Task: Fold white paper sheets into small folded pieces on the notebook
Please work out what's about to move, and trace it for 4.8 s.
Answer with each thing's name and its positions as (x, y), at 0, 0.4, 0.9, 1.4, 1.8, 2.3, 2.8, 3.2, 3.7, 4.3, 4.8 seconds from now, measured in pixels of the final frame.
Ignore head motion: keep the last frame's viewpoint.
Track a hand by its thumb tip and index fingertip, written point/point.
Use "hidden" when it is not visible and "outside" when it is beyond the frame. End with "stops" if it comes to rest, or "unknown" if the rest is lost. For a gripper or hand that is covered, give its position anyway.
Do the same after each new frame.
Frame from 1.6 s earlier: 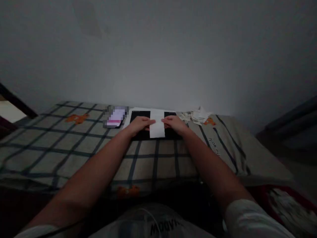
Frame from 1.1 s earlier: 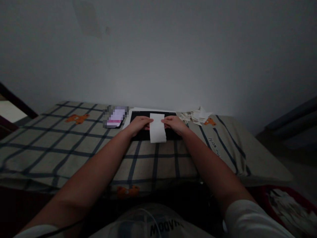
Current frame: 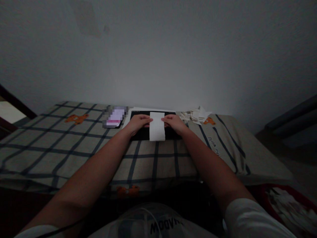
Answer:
white rectangular paper sheet: (157, 126) (158, 123) (160, 119) (160, 118) (159, 117) (161, 117) (159, 127) stops
right hand: (160, 119)/(163, 122) (162, 116)/(165, 119) (165, 112)/(167, 116) (166, 112)/(167, 115) (165, 114)/(169, 116) (171, 114)/(169, 112) (169, 123)/(164, 120) (167, 131)/(163, 129) (160, 131)/(157, 125) stops

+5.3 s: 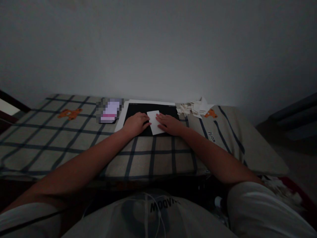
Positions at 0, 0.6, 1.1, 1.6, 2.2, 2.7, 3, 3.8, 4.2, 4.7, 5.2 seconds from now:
white rectangular paper sheet: (155, 122) (155, 122) (156, 119) (155, 116) (155, 117) (156, 116) (155, 114) (156, 122) stops
left hand: (151, 123)/(150, 121) (154, 134)/(150, 121) (152, 122)/(151, 117) (149, 122)/(151, 119) (149, 121)/(151, 121) (149, 118)/(149, 118) (146, 111)/(146, 105) (151, 125)/(155, 121) (151, 127)/(153, 122) (151, 122)/(151, 123) (150, 119)/(148, 121)
right hand: (158, 126)/(155, 119) (158, 126)/(154, 118) (159, 125)/(156, 122) (161, 124)/(159, 124) (162, 125)/(157, 123) (163, 122)/(160, 120) (167, 113)/(164, 113) (162, 123)/(161, 120) (161, 127)/(159, 124) (163, 123)/(163, 125) (163, 122)/(165, 126)

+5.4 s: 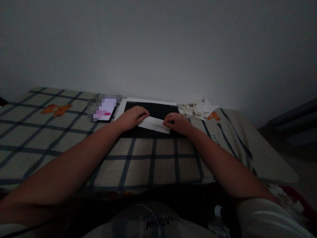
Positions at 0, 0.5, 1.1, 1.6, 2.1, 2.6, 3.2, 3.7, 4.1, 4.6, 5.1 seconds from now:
left hand: (148, 117)/(148, 117) (156, 124)/(156, 117) (155, 124)/(155, 115) (154, 125)/(156, 115) (155, 126)/(156, 116) stops
right hand: (164, 124)/(164, 126) (163, 123)/(166, 125) (162, 123)/(159, 123) (162, 126)/(157, 127) (163, 126)/(158, 126) (163, 126)/(158, 127) (163, 123)/(159, 124) (162, 126)/(157, 126) (159, 128)/(156, 128) stops

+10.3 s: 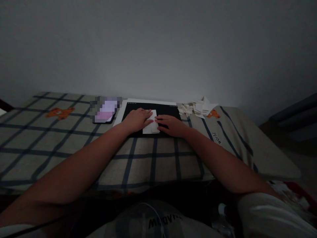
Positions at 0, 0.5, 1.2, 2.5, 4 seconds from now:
left hand: (152, 120)/(153, 113) (154, 127)/(154, 112) (155, 129)/(155, 114) (155, 126)/(154, 112) (153, 128)/(156, 116)

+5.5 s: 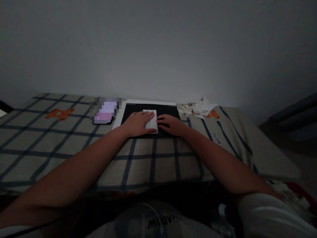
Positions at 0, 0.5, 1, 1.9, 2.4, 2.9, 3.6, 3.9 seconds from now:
left hand: (157, 131)/(155, 114) (156, 131)/(154, 113) (157, 131)/(155, 113) (158, 131)/(155, 113) (154, 122)/(155, 114) (153, 121)/(155, 116) (152, 129)/(155, 113) (152, 128)/(155, 114)

